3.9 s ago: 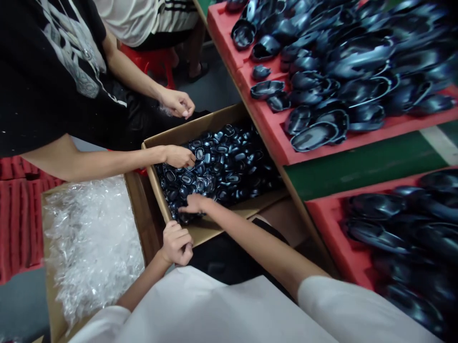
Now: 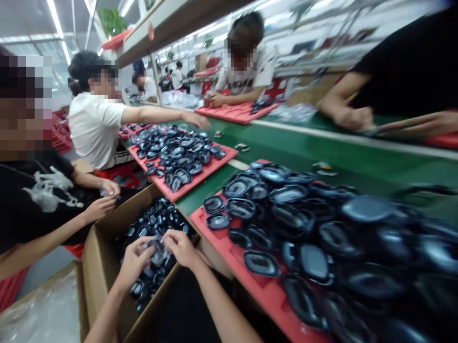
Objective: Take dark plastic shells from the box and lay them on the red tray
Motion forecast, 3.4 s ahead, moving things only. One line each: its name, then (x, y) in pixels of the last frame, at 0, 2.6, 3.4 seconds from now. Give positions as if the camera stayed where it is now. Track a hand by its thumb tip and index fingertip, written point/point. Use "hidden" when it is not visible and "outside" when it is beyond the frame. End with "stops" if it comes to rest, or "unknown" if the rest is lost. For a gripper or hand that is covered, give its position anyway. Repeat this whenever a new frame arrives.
small dark plastic shell: hidden (153, 261) (161, 237)
left hand: (158, 245)/(158, 241) (161, 270)/(156, 265) (164, 240)/(160, 243)
right hand: (162, 237)/(166, 246) (179, 223)/(178, 227) (167, 237)/(172, 243)

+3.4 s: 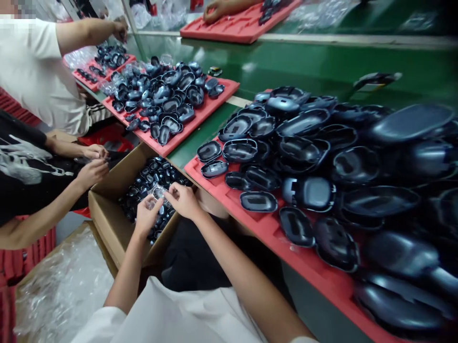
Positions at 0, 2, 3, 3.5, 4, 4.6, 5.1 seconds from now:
small dark plastic shell: hidden hidden (154, 197) (163, 187) hidden hidden hidden
left hand: (162, 196)/(159, 199) (168, 221)/(163, 220) (151, 196)/(153, 191) (147, 198)/(147, 199) (169, 234)/(168, 233) (150, 198)/(150, 196) (143, 199)/(145, 195)
right hand: (164, 193)/(170, 197) (178, 173)/(182, 178) (156, 189)/(164, 199) (164, 186)/(164, 182) (164, 183)/(167, 186) (154, 193)/(158, 201) (149, 197)/(151, 196)

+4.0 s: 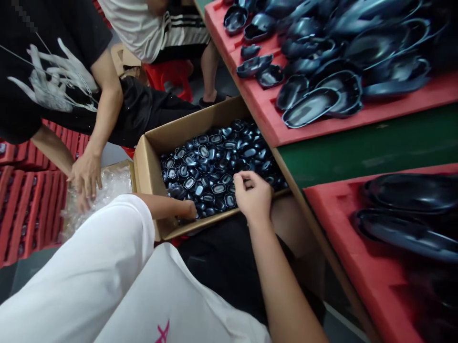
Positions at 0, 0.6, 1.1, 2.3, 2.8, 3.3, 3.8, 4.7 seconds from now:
small dark plastic shell: hidden (211, 185) (206, 183) (238, 176) hidden hidden hidden hidden
small dark plastic shell: hidden hidden hidden hidden hidden hidden (204, 211) (206, 187)
clear plastic wrapper: hidden hidden hidden hidden hidden hidden (202, 209) (197, 188)
left hand: (198, 218)/(199, 217) (213, 186)/(209, 178) (204, 182)/(206, 176) (209, 176)/(199, 178) (183, 199)/(183, 195) unknown
right hand: (237, 174)/(235, 178) (221, 183)/(218, 191) (214, 184)/(215, 184) (240, 176)/(240, 171) (240, 176)/(235, 177) (241, 179)/(235, 182) (207, 203)/(202, 200) (215, 193)/(208, 191)

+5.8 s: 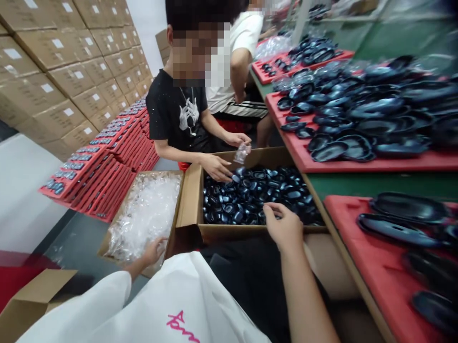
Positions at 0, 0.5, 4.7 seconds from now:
clear plastic wrapper: (174, 221) (164, 237) hidden
right hand: (264, 206)/(262, 207) (270, 207)/(265, 210) (309, 201)/(306, 210)

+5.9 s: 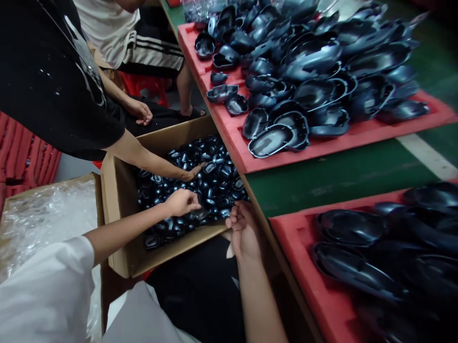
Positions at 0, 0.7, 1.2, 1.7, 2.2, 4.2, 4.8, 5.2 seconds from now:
small dark plastic shell: hidden (188, 202) (176, 239) (174, 226) hidden hidden hidden hidden
clear plastic wrapper: hidden (187, 203) (175, 239) (173, 227) (152, 230) hidden hidden hidden
left hand: (199, 208)/(195, 210) (181, 212)/(175, 213) (177, 229)/(178, 218) (167, 220)/(164, 223) (165, 225)/(161, 231) unknown
right hand: (239, 202)/(234, 205) (196, 206)/(198, 208) (181, 226)/(189, 238) (187, 215)/(183, 211) (249, 212)/(240, 214) (259, 214)/(253, 224) (258, 211)/(252, 220) unknown

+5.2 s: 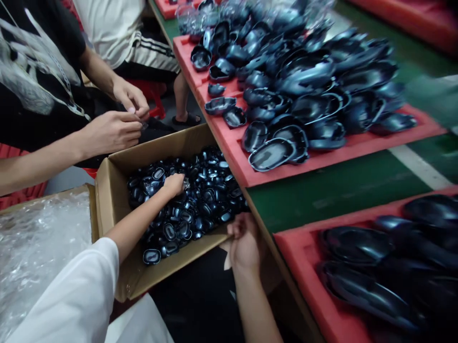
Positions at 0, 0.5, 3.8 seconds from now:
small dark plastic shell: (184, 184) (186, 209) hidden
left hand: (183, 184)/(182, 180) (188, 207)/(182, 200) (217, 205)/(220, 201)

